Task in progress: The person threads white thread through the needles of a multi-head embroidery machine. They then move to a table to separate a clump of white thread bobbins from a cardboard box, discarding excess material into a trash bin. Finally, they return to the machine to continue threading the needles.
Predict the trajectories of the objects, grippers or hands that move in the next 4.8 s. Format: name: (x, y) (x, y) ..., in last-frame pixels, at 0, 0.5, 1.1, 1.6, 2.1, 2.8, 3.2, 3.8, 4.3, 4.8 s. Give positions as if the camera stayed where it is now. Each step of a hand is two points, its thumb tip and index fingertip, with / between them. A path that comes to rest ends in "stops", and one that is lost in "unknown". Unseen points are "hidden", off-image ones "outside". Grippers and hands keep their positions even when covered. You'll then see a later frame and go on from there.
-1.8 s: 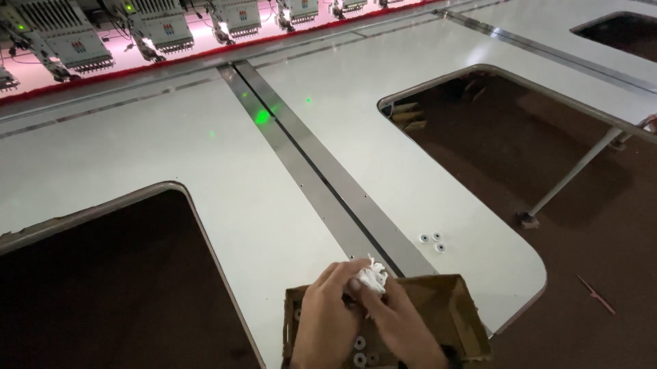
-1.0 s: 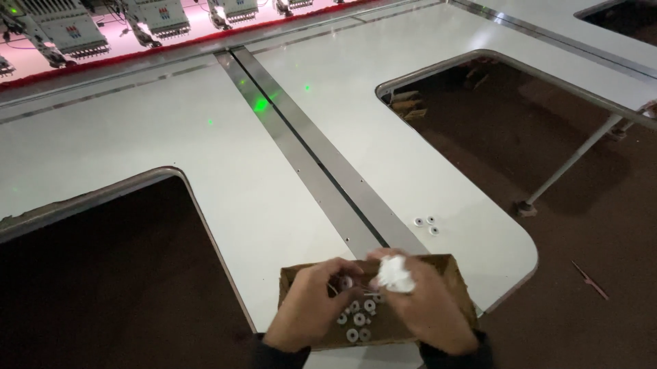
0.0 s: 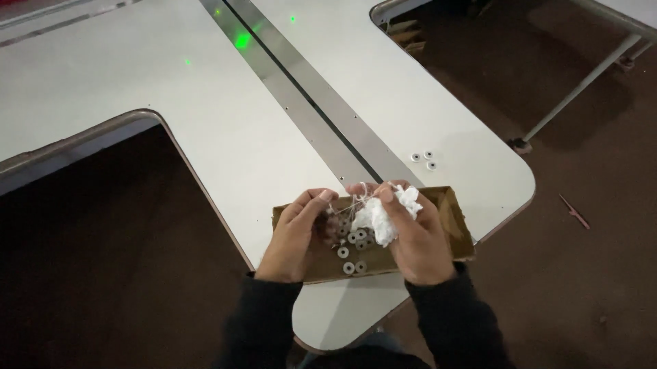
clump of white thread: (384, 214) (392, 206) (398, 205) (373, 210) (437, 172) (385, 205) (387, 201) (434, 180) (378, 214) (407, 192)
left hand: (331, 191)/(340, 199) (359, 213)/(361, 202) (365, 210)/(367, 207) (370, 226)/(372, 211) (370, 230)/(372, 231) (362, 231)/(359, 200) (346, 199)/(349, 202) (374, 224)/(371, 236) (292, 178)/(287, 166) (354, 212)/(355, 214)
right hand: (379, 183)/(370, 197) (391, 178)/(385, 186) (390, 198)/(402, 190) (377, 182)/(363, 185) (405, 176)/(426, 171) (375, 175)/(376, 187) (377, 184)/(362, 179) (421, 163)/(416, 163) (356, 209)/(351, 222) (404, 172)/(377, 177)

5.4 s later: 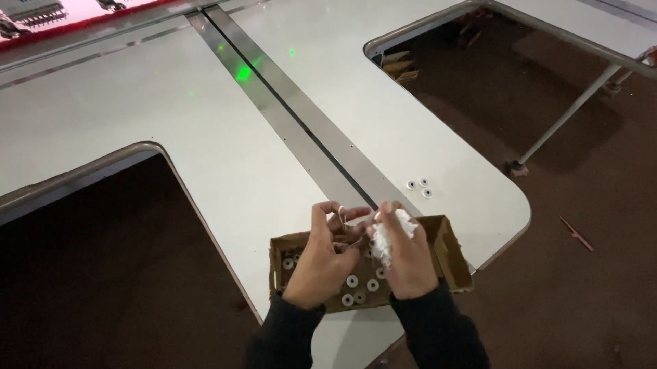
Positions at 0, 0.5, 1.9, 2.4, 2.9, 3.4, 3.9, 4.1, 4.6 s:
clump of white thread: (390, 234) (443, 215) (416, 227) (404, 233) (364, 264) (412, 228) (367, 261) (386, 242) (360, 265)
left hand: (363, 243)/(348, 213) (363, 248)/(368, 255) (360, 255)/(362, 248) (373, 279)/(388, 255) (332, 223)/(338, 228) (382, 268)/(383, 242) (285, 199)/(293, 206) (349, 248)/(356, 224) (334, 223)/(342, 225)
right hand: (380, 207)/(375, 226) (424, 196)/(424, 208) (402, 203)/(404, 213) (399, 206)/(383, 214) (349, 244)/(340, 254) (417, 206)/(398, 212) (350, 250)/(344, 258) (391, 214)/(363, 226) (349, 246)/(341, 255)

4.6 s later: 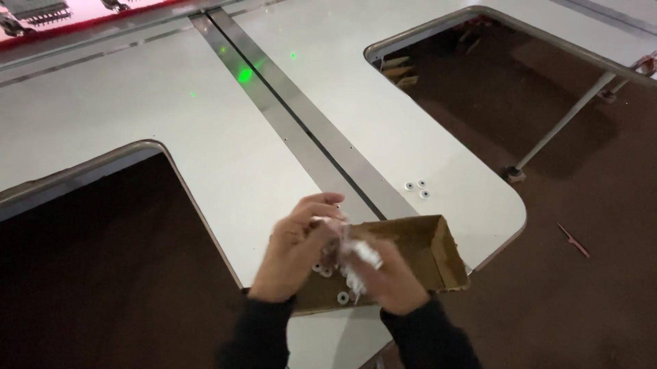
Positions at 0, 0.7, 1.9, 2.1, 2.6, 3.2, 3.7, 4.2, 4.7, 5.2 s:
clump of white thread: (359, 262) (409, 227) (377, 241) (381, 240) (347, 265) (430, 216) (378, 232) (397, 229) (383, 236) (350, 266)
left hand: (334, 220)/(342, 222) (349, 236)/(350, 241) (306, 212)/(305, 212) (365, 244)/(358, 225) (316, 216)/(323, 219) (346, 245)/(346, 250) (308, 209)/(309, 207) (349, 233)/(351, 236) (349, 256)/(362, 234) (323, 211)/(330, 215)
right hand: (349, 244)/(341, 253) (385, 218)/(376, 204) (365, 226)/(352, 241) (389, 212)/(370, 228) (336, 250)/(335, 265) (420, 193)/(405, 201) (370, 216)/(358, 233) (386, 214)/(363, 211) (391, 205)/(370, 222) (340, 248)/(333, 260)

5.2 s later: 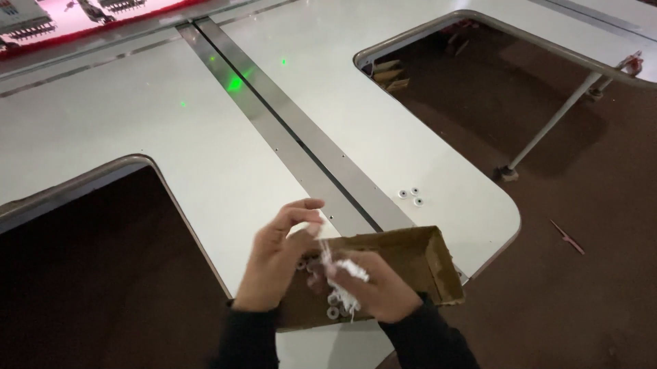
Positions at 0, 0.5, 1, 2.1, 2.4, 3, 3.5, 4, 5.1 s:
clump of white thread: (346, 281) (410, 226) (353, 263) (394, 236) (397, 242) (399, 234) (360, 257) (412, 230) (380, 225)
left hand: (316, 227)/(323, 230) (357, 275)/(359, 279) (278, 221)/(280, 219) (356, 281)/(363, 275) (341, 247)/(343, 250) (358, 282)/(368, 281) (292, 219)/(300, 223) (335, 251)/(337, 256) (361, 274)/(364, 249)
right hand: (335, 263)/(328, 275) (409, 206)/(394, 209) (339, 251)/(337, 267) (409, 214)/(386, 208) (391, 221)/(367, 229) (396, 211)/(384, 214) (345, 246)/(342, 262) (404, 208)/(385, 204) (359, 238)/(368, 215)

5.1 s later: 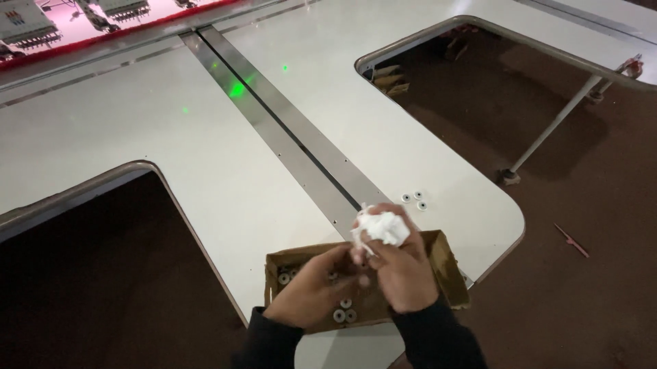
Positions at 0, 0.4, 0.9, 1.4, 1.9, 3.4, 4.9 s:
clump of white thread: (382, 229) (347, 256) (343, 238) (336, 264) (362, 232) (352, 243) (345, 250)
left hand: (365, 278)/(367, 253) (328, 254)/(327, 265) (335, 249)/(344, 234) (336, 270)/(341, 276) (346, 265)/(344, 277) (337, 273)/(347, 274) (329, 271)/(342, 276)
right hand: (362, 242)/(370, 219) (351, 241)/(341, 250) (360, 246)/(345, 215) (341, 276)/(342, 263) (371, 253)/(361, 210) (355, 259)/(354, 228) (349, 261)/(355, 252)

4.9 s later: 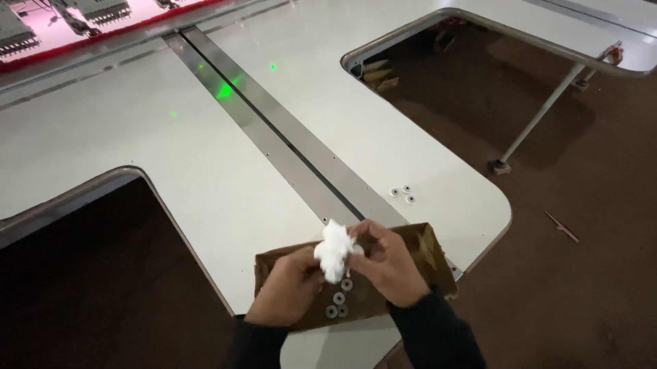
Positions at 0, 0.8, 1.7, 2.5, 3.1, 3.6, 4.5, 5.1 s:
clump of white thread: (336, 250) (340, 268) (344, 271) (347, 250) (344, 267) (345, 268) (346, 242) (343, 269)
left hand: (321, 272)/(333, 276) (319, 251)/(325, 255) (325, 251)/(329, 257) (342, 274)/(345, 279) (324, 251)/(327, 259) (329, 252)/(331, 262) (340, 270)/(344, 278) (326, 250)/(332, 256)
right hand: (340, 260)/(345, 252) (343, 269)/(344, 259) (351, 271)/(344, 259) (347, 254)/(344, 239) (346, 270)/(344, 255) (342, 268)/(342, 258) (343, 252)/(350, 238) (344, 266)/(346, 264)

